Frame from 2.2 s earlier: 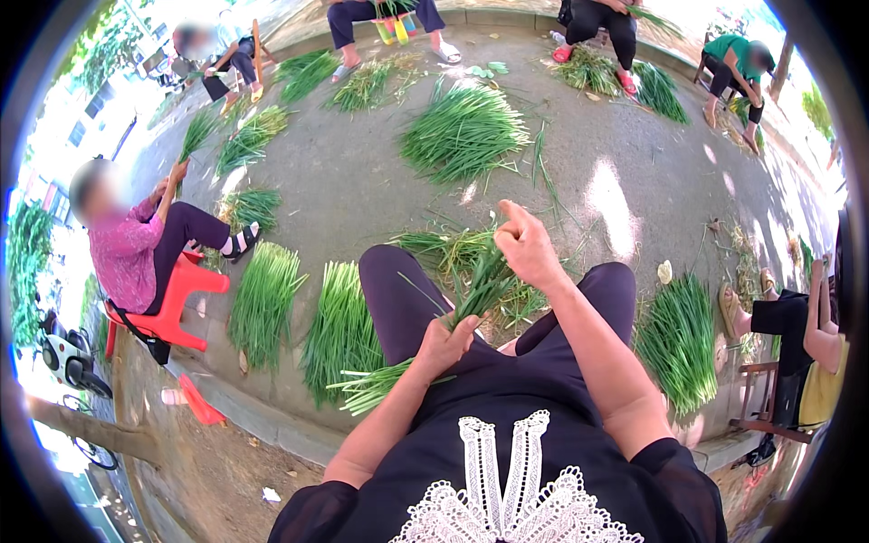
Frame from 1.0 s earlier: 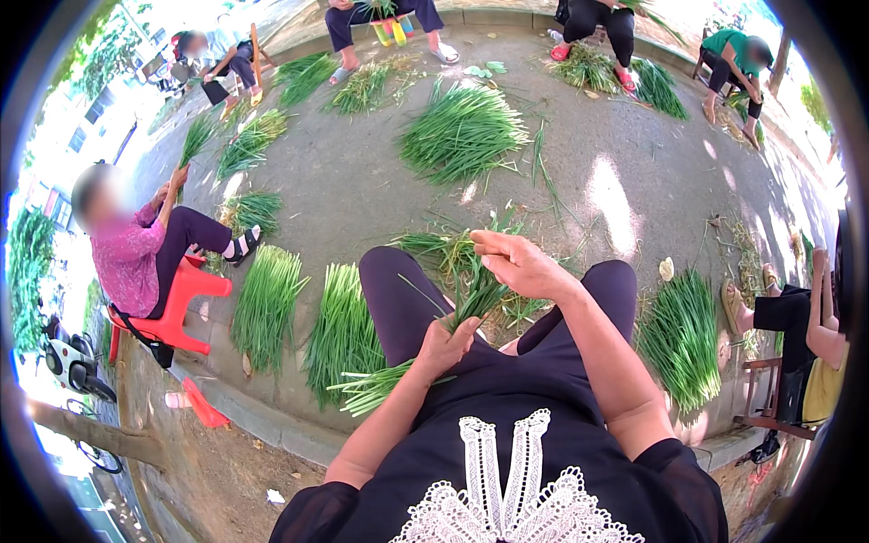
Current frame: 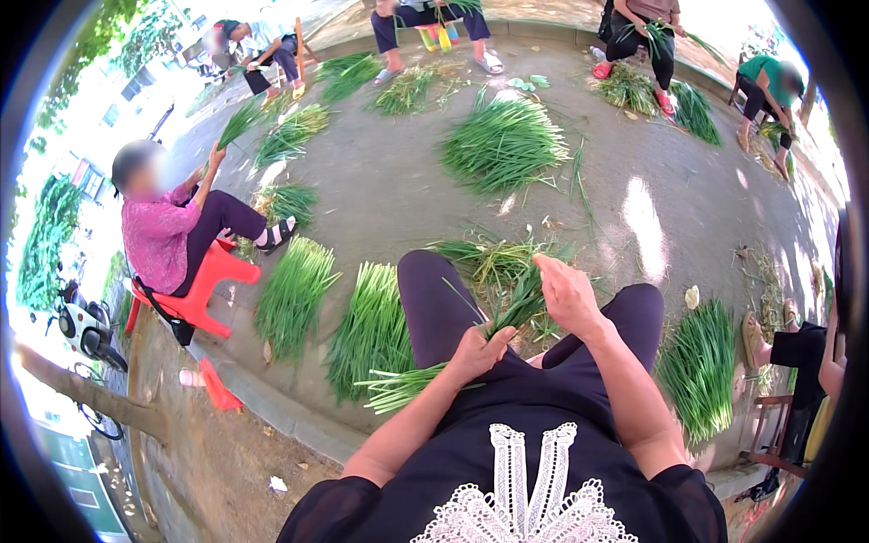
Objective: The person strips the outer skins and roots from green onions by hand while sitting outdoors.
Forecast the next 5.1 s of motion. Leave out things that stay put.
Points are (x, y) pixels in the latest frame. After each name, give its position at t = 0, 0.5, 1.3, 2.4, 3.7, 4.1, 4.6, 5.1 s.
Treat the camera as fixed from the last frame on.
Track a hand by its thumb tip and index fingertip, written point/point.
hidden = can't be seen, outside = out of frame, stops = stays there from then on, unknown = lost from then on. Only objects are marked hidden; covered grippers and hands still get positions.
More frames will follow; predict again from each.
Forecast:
left hand: (511, 327)/(502, 347) (503, 326)/(509, 330) (506, 327)/(511, 330) (500, 320)/(508, 323) (511, 332)/(501, 347) stops
right hand: (547, 276)/(539, 256) (576, 250)/(578, 231) (550, 260)/(544, 255) (593, 244)/(589, 237) (517, 253)/(521, 222) (539, 254)/(536, 250) (549, 250)/(542, 239) (587, 225)/(582, 216)

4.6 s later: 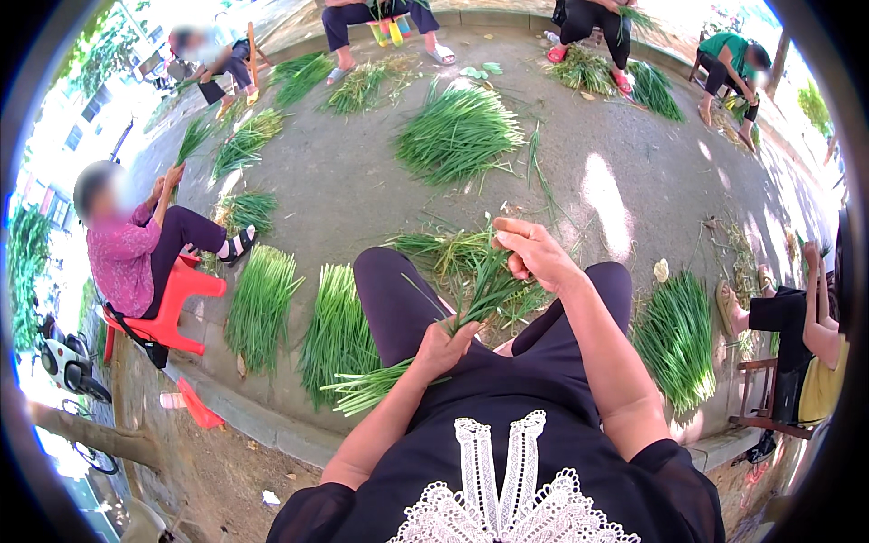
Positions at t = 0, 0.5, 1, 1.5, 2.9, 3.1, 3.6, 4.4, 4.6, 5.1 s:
bunch of green onions: (467, 316) (465, 317) (466, 316) (460, 319) (484, 325) stops
left hand: (474, 323)/(470, 337) (476, 324)/(471, 337) (475, 322)/(475, 333) (477, 328)/(474, 329) (480, 335)/(485, 322) stops
right hand: (502, 235)/(495, 225) (539, 207)/(535, 199) (576, 238)/(570, 232) (484, 330)/(477, 314) (534, 249)/(515, 248) (550, 241)/(526, 243) (567, 238)/(547, 235) (595, 240)/(587, 231) (589, 248)/(581, 241) (572, 251)/(554, 261)

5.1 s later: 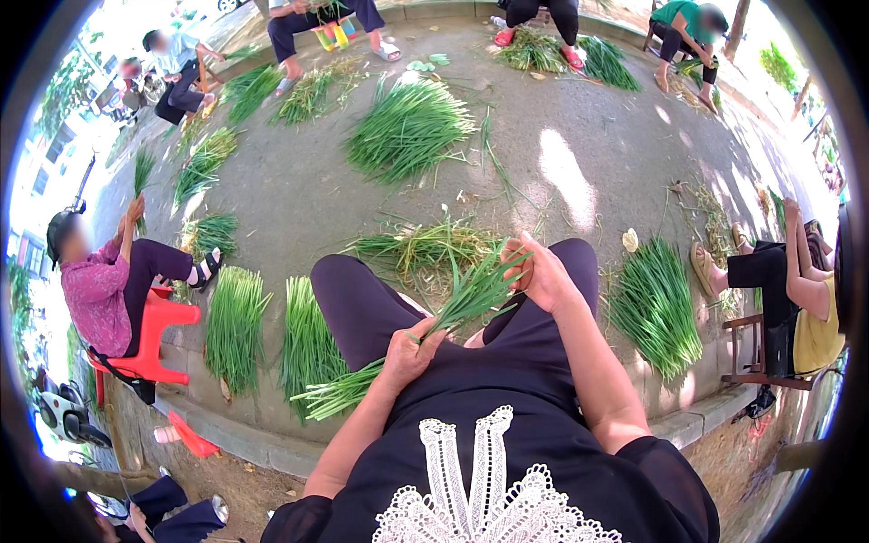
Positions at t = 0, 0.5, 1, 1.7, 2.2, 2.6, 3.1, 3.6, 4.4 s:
right hand: (525, 234)/(508, 246) (514, 233)/(504, 240) (520, 229)/(509, 232) (520, 225)/(514, 227) (541, 215)/(539, 218) (572, 229)/(571, 222) (548, 231)/(540, 230) (523, 249)/(513, 250) (523, 250)/(512, 249)

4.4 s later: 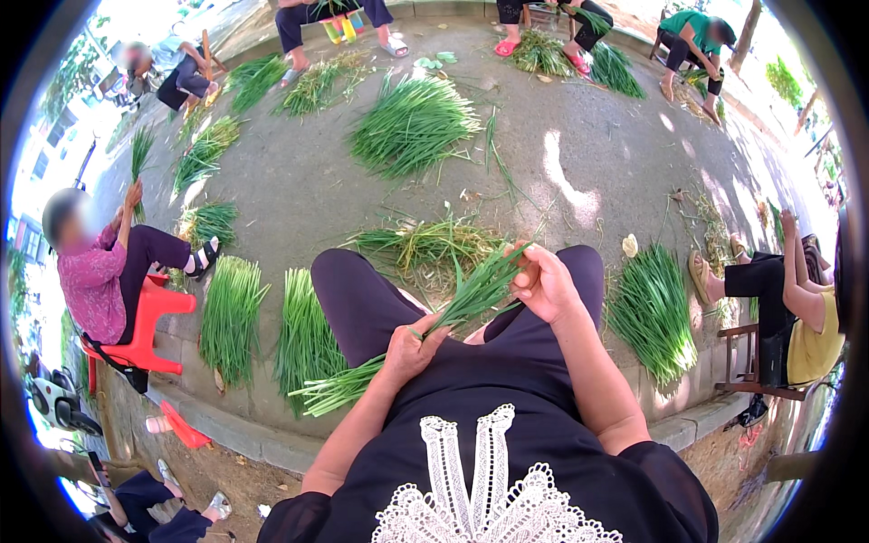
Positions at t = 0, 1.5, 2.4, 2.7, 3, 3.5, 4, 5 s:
bunch of green onions: (448, 316) (408, 303) (429, 310) stops
left hand: (445, 330)/(445, 316) (412, 305)/(426, 307) (434, 315)/(433, 329) (436, 316)/(436, 328) (437, 317)/(437, 326) (436, 317)/(438, 326) (436, 316)/(435, 329) (438, 316)/(440, 322)
right hand: (529, 249)/(518, 247) (537, 250)/(530, 253) (510, 234)/(499, 226) (490, 255)/(483, 250) (485, 261)/(486, 242) (475, 261)/(468, 262) (481, 254)/(472, 260) (483, 259)/(474, 262)

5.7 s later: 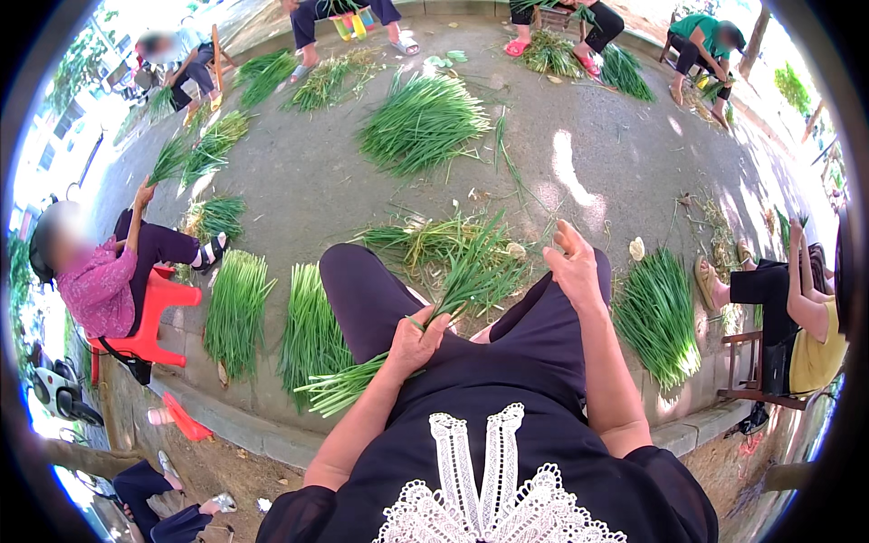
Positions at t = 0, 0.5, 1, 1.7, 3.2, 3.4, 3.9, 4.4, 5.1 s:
bunch of green onions: (443, 307) (445, 313) (445, 314) (444, 315) (444, 315) (444, 315) (417, 310) (291, 308) (280, 215)
left hand: (447, 316)/(443, 326) (448, 321)/(449, 316) (450, 323)/(450, 316) (450, 322)/(450, 315) (450, 322)/(451, 313) (450, 322)/(450, 313) (426, 307)/(437, 309) (270, 284)/(290, 272) (218, 159)/(242, 134)
right hand: (550, 241)/(556, 225) (479, 260)/(480, 236) (478, 253)/(467, 258) (472, 257)/(474, 271) (475, 259)/(468, 265) (476, 261)/(472, 266) (571, 212)/(568, 218) (573, 230)/(568, 236) (440, 240)/(435, 213)

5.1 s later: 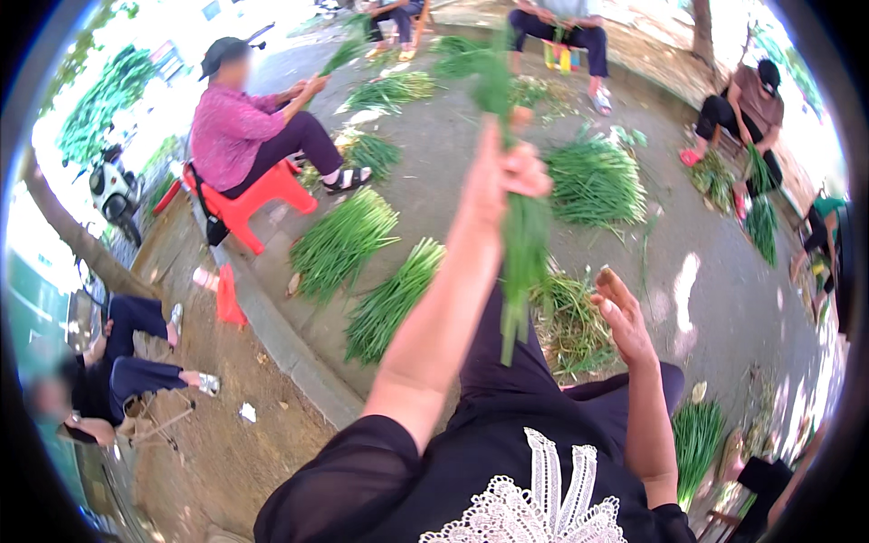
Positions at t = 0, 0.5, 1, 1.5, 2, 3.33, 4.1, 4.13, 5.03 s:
bunch of green onions: (519, 204) (569, 246) (565, 234) (632, 257) (660, 312) (379, 244) (414, 385) (414, 386) (413, 310)
left hand: (490, 120)/(525, 118) (539, 162)/(563, 163) (494, 160)/(502, 146) (435, 177)/(442, 166) (494, 225)/(485, 206) (358, 228)/(365, 227) (417, 370)/(422, 369) (419, 370)/(424, 369) (391, 315)/(404, 310)
right hand: (608, 300)/(605, 275) (583, 321)/(550, 293) (599, 332)/(604, 330) (644, 322)/(649, 321) (644, 336)/(646, 331) (629, 287)/(642, 262) (637, 312)/(643, 304) (637, 313)/(643, 306) (646, 293)/(650, 284)

